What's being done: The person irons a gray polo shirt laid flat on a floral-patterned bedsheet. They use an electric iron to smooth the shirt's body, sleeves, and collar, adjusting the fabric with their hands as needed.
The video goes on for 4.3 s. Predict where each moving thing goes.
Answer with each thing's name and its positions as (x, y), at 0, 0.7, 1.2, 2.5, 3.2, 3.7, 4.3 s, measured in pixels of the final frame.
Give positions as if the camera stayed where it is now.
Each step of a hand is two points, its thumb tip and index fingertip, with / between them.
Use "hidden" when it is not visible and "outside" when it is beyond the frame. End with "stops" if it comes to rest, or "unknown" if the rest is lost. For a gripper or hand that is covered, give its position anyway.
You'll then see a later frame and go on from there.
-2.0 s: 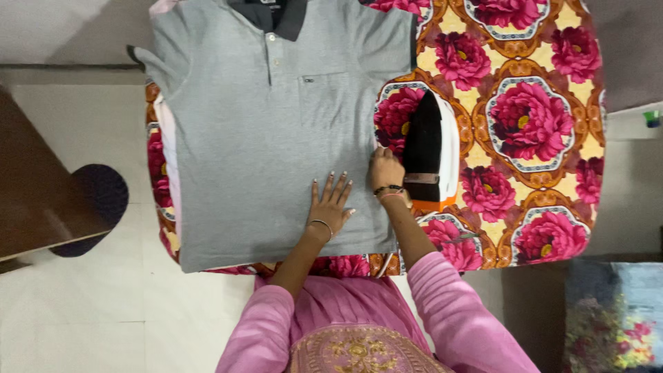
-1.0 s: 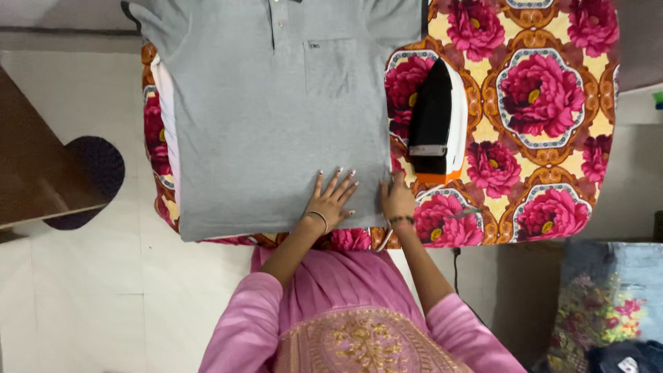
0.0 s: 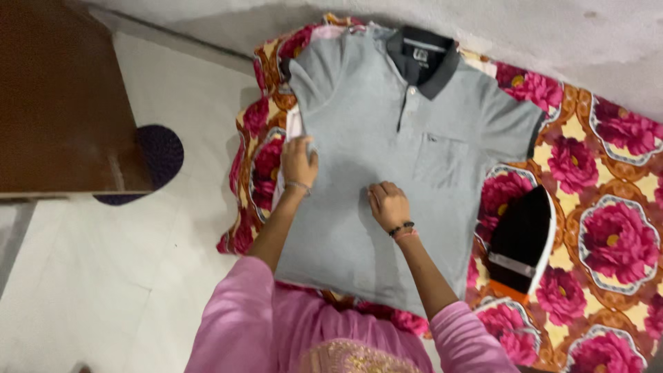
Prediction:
left hand: (313, 152)/(309, 138) (293, 113)/(280, 106) (331, 111)/(327, 86) (361, 268)/(364, 242) (393, 112)/(400, 87) (376, 92)/(387, 74) (383, 98)/(391, 76)
right hand: (371, 193)/(372, 191) (354, 144)/(352, 140) (354, 146)/(352, 137) (394, 274)/(395, 250) (423, 156)/(429, 133) (395, 81)/(398, 58) (398, 110)/(402, 92)

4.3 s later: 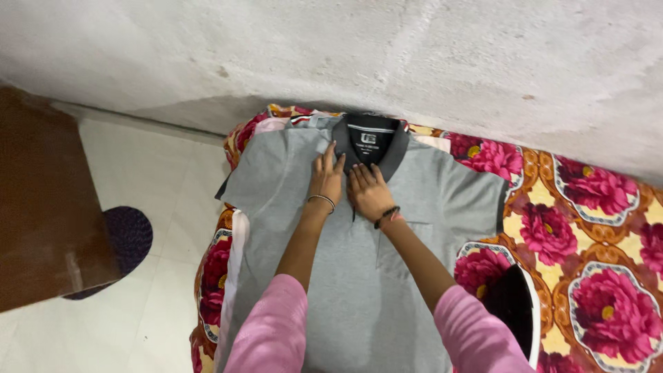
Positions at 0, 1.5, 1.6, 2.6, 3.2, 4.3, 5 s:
white and orange electric iron: (514, 311) (489, 303) (490, 306) (406, 317) outside (423, 344) (436, 333)
gray polo shirt: (347, 257) (353, 292) stops
left hand: (337, 176)/(342, 154) outside/(489, 354) outside/(486, 354) (360, 366)/(360, 337) (276, 339)/(253, 319) (383, 345)/(381, 321) (381, 341)/(378, 314)
right hand: (351, 189)/(352, 171) (483, 316)/(498, 311) (491, 316)/(505, 304) (413, 323)/(434, 301) outside/(332, 354) (430, 353)/(447, 329) (445, 340)/(466, 321)

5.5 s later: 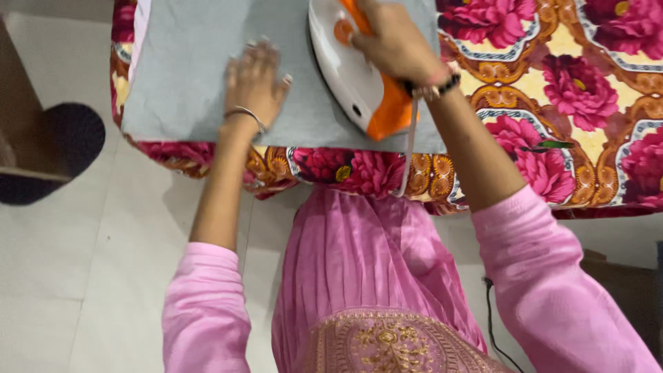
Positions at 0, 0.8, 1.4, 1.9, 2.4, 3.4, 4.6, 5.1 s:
white and orange electric iron: (360, 60) (278, 90) (302, 0) outside outside outside outside outside
left hand: (287, 80)/(273, 46) (191, 82)/(171, 53) outside outside outside outside outside outside
right hand: (352, 36)/(354, 11) (273, 70)/(242, 14) outside outside outside outside outside outside

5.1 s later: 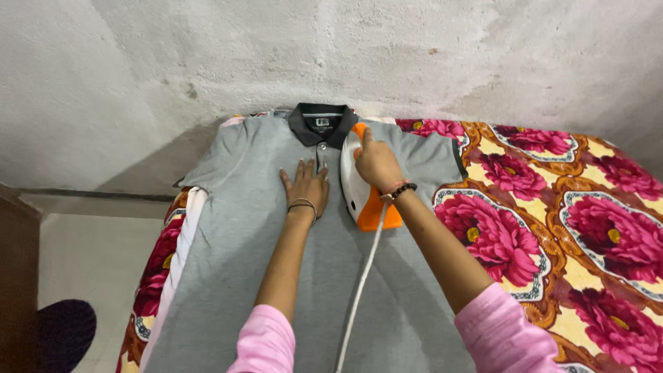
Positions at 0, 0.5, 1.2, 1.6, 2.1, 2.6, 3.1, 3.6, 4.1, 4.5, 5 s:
white and orange electric iron: (366, 178) (378, 157) (472, 181) (492, 168) (418, 162) (419, 155) (431, 163) (403, 137) (353, 146) (350, 138) (302, 143)
gray polo shirt: (316, 228) (316, 228) (293, 223) (295, 216) (307, 234) stops
left hand: (325, 182)/(323, 168) (348, 188)/(343, 169) (425, 194)/(427, 181) (435, 179)/(437, 178) (405, 218)/(408, 211) (412, 211)/(406, 201) (409, 208)/(401, 202) (343, 170)/(339, 154) (298, 153)/(294, 153) (290, 140)/(283, 127) (267, 161)/(247, 143)
right hand: (361, 153)/(370, 129) (375, 126)/(384, 113) (467, 154)/(476, 132) (496, 145)/(508, 116) (411, 138)/(419, 117) (412, 133)/(418, 113) (431, 145)/(427, 123) (396, 113)/(400, 91) (345, 121)/(349, 104) (337, 113)/(341, 96) (291, 119)/(290, 99)

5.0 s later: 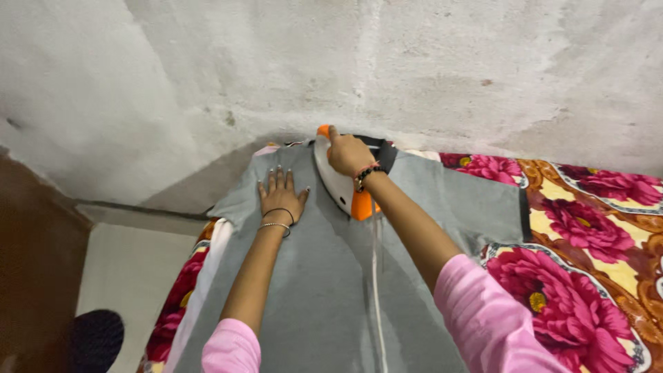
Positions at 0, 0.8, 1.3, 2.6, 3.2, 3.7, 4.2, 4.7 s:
white and orange electric iron: (344, 173) (319, 238) (324, 274) (466, 330) outside outside outside outside
left hand: (306, 189)/(288, 168) (271, 218)/(269, 194) (271, 268)/(262, 246) outside outside outside outside/(302, 345) (197, 366)/(175, 362)
right hand: (335, 149)/(335, 127) (310, 209)/(310, 183) (313, 247)/(311, 212) (469, 297)/(486, 265) (481, 352)/(496, 309) outside/(507, 347) outside/(425, 342) (288, 345)/(298, 300)

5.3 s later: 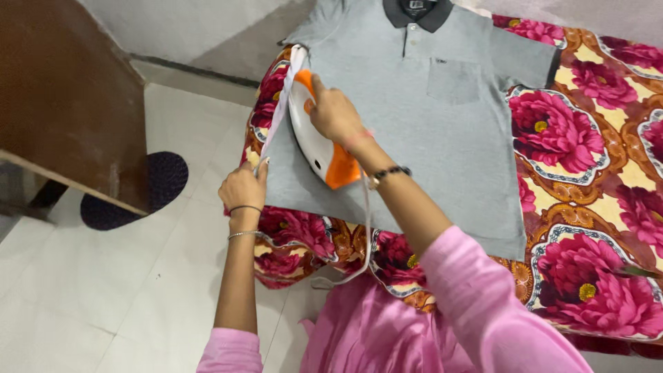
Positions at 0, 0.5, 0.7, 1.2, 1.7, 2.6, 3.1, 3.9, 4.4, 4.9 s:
white and orange electric iron: (321, 130) (305, 166) (306, 186) (338, 188) (432, 201) (511, 234) (477, 150) (364, 135) (333, 106) (326, 149)
left hand: (266, 162)/(252, 174) (257, 175)/(252, 183) (252, 177)/(247, 173) (244, 187)/(235, 170) (290, 170)/(282, 156) (401, 190)/(387, 160) (434, 181)/(422, 152) (295, 143)/(276, 121) (293, 146)/(285, 121) (271, 149)/(266, 127)
right hand: (309, 101)/(316, 71) (300, 149)/(290, 112) (295, 168)/(283, 133) (332, 170)/(317, 136) (437, 183)/(432, 142) (518, 209)/(527, 167) (480, 120)/(492, 95) (357, 108)/(356, 79) (317, 78)/(318, 51) (320, 126)/(309, 95)

